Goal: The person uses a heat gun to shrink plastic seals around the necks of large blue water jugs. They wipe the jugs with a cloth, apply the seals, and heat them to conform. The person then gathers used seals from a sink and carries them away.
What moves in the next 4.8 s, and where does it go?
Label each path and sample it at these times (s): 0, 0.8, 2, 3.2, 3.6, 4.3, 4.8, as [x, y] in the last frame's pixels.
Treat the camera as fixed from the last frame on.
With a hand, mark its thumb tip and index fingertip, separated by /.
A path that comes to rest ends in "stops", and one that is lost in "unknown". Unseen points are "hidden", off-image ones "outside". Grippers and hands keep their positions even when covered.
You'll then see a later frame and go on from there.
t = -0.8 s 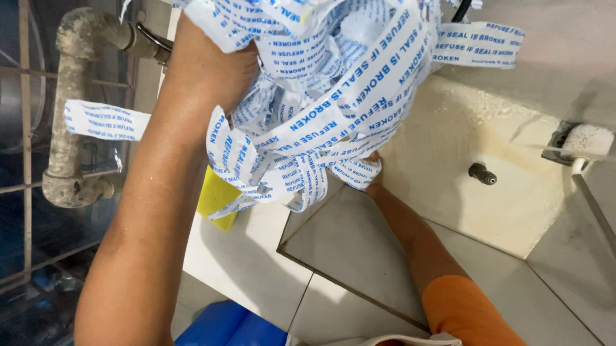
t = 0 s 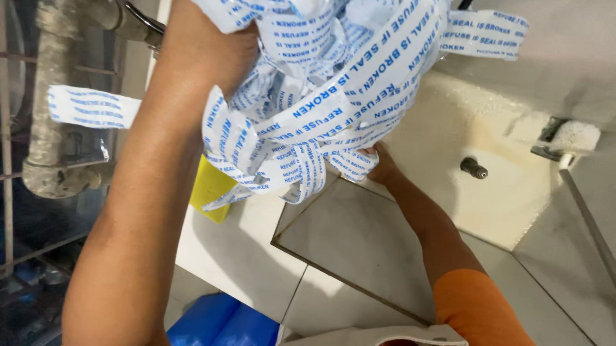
bundle of white and blue printed plastic seals: [318, 72] [320, 64] [290, 53] [298, 43] outside outside outside
left hand: [262, 5]/[265, 1] [270, 0]/outside [244, 24]/outside [258, 15]/outside outside outside outside
right hand: [352, 163]/[355, 157] [362, 151]/[367, 147] [464, 123]/[481, 122] [471, 106]/[471, 108] outside [458, 45]/[436, 53] outside

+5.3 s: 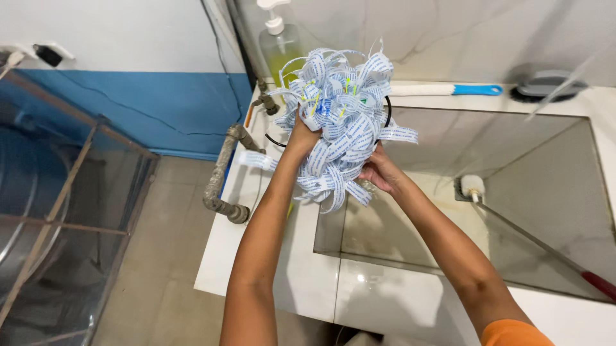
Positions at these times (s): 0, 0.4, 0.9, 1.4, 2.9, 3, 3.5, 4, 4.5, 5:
bundle of white and blue printed plastic seals: [339, 120] [412, 138] outside outside hidden hidden hidden hidden hidden hidden
left hand: [331, 122]/[307, 92] [400, 139]/[396, 106] outside outside unknown
right hand: [359, 148]/[362, 129] [427, 182]/[442, 158] outside outside unknown

